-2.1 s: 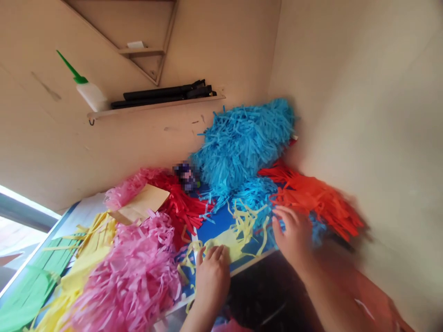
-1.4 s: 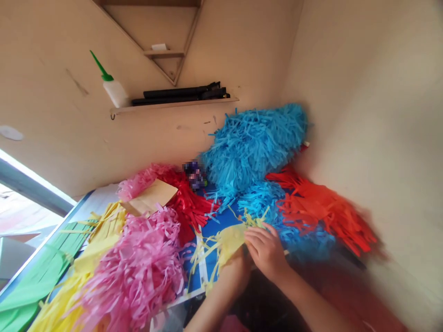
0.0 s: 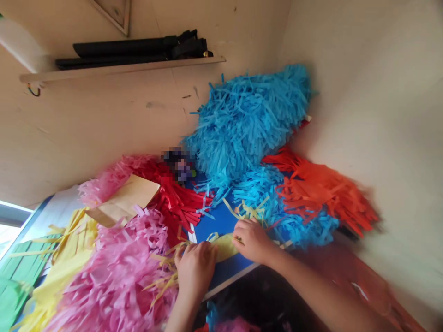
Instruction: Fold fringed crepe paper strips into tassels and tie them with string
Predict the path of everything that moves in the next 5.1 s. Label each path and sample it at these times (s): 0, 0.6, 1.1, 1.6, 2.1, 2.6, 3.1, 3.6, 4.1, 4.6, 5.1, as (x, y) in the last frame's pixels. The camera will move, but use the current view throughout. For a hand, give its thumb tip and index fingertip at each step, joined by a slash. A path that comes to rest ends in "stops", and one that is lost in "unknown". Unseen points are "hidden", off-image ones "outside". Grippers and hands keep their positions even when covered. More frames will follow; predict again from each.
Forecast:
left hand: (212, 246)/(211, 249) (210, 242)/(210, 253) (211, 241)/(208, 238) (218, 261)/(225, 255) (214, 250)/(221, 248) (210, 246)/(210, 254) (210, 244)/(208, 256) (212, 250)/(218, 250) (214, 245)/(216, 249) (209, 248)/(211, 252) (209, 247)/(208, 254)
right hand: (235, 238)/(237, 242) (232, 236)/(237, 238) (232, 236)/(237, 237) (240, 250)/(236, 250) (232, 249)/(229, 244) (233, 234)/(238, 237) (232, 232)/(238, 235) (229, 246)/(231, 242) (224, 241)/(227, 240) (235, 234)/(238, 235) (235, 232)/(240, 234)

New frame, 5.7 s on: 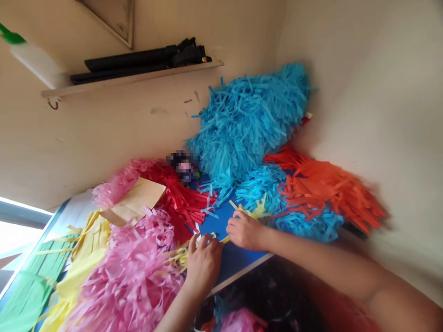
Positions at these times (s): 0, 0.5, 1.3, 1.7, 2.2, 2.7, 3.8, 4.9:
yellow fringed crepe paper strip: (225, 240) (224, 241) (228, 244) (231, 241) (224, 247) (244, 307) hidden (229, 310)
left hand: (216, 246)/(223, 247) (220, 243)/(222, 247) (214, 247)/(216, 253) (217, 251)/(226, 246) (218, 249)/(225, 250) (216, 288)/(221, 287) unknown
right hand: (229, 234)/(234, 237) (228, 237)/(232, 239) (240, 235)/(242, 237) (237, 234)/(239, 236) (228, 242)/(232, 249) (221, 293)/(228, 285) (229, 203)/(230, 201) (229, 269)/(225, 270)

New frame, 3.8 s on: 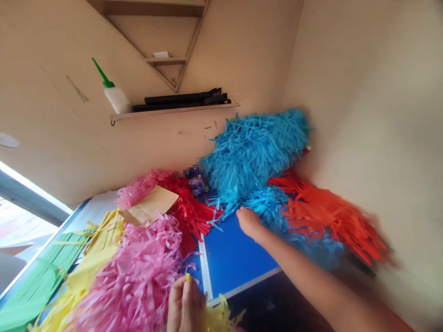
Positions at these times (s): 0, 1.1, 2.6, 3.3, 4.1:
yellow fringed crepe paper strip: hidden (230, 312) outside outside (225, 316)
right hand: (235, 217)/(236, 216) (233, 274)/(229, 275) (236, 281)/(237, 289) (236, 285)/(237, 293) (236, 299)/(242, 302)

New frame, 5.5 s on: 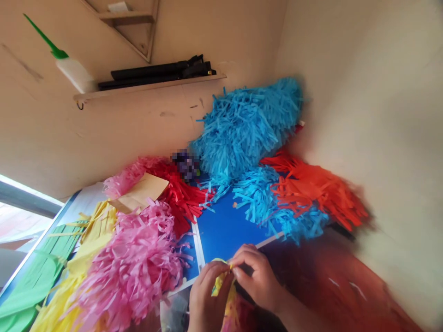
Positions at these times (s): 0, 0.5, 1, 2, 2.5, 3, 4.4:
yellow fringed crepe paper strip: (221, 279) (228, 280) (231, 293) (248, 291) (242, 291) (236, 290) (224, 304)
thin white string: hidden hidden hidden (279, 288) (282, 287) (285, 286) (228, 284)
left hand: (228, 273)/(229, 274) (234, 275)/(238, 276) (241, 281)/(244, 283) (271, 293)/(268, 297) unknown
right hand: (235, 266)/(230, 272) (245, 269)/(241, 274) (251, 273)/(247, 278) (281, 284)/(282, 288) unknown

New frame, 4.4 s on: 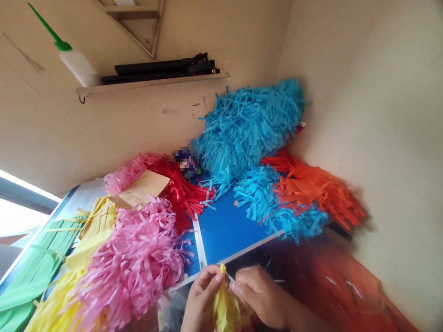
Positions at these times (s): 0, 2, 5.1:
green fringed crepe paper strip: hidden (7, 302) (5, 318)
left hand: (223, 273)/(220, 275) (32, 291)/(23, 291) outside

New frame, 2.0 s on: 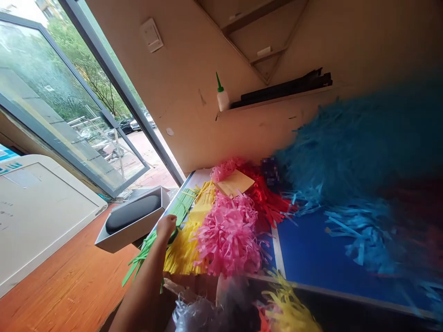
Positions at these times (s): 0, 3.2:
left hand: (180, 217)/(177, 215) (166, 226)/(163, 227)

